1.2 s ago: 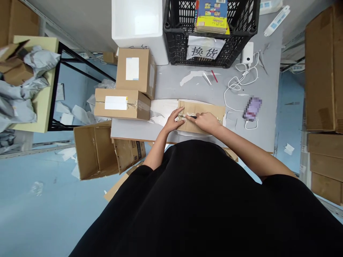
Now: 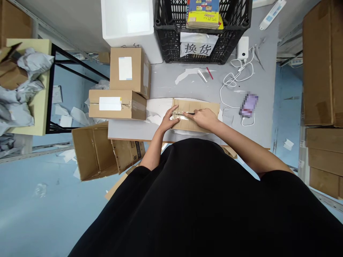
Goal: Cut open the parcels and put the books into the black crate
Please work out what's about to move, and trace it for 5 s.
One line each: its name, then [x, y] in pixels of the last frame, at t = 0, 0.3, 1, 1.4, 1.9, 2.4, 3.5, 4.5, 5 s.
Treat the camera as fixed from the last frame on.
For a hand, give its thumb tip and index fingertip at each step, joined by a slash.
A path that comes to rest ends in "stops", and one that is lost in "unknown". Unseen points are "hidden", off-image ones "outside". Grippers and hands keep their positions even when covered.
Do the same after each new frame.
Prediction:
red and black utility knife: [191, 114] [189, 114] [197, 114] [213, 116] [229, 117] [238, 120] [232, 129] [230, 133] [230, 138]
left hand: [180, 119]/[179, 106] [180, 119]/[178, 106] [180, 120]/[178, 106] [181, 119]/[178, 106] [181, 119]/[178, 106] [181, 119]/[178, 106] [210, 135]/[208, 115] stops
right hand: [195, 118]/[184, 112] [192, 117]/[182, 113] [200, 118]/[191, 114] [215, 121]/[205, 116] [230, 123]/[219, 113] [238, 125]/[234, 116] [229, 126]/[226, 117] [228, 131]/[225, 122] [229, 138]/[224, 128]

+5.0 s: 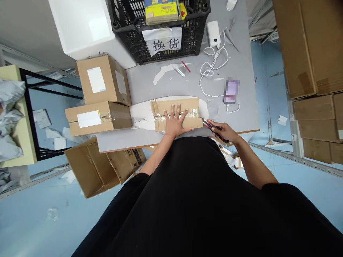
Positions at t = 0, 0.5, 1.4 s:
red and black utility knife: [214, 128] [215, 124] [207, 122]
left hand: [194, 129]/[188, 110] [191, 127]/[185, 110] [152, 101]/[159, 103]
right hand: [211, 129]/[207, 120] [212, 123]/[212, 123] [198, 117]/[193, 116]

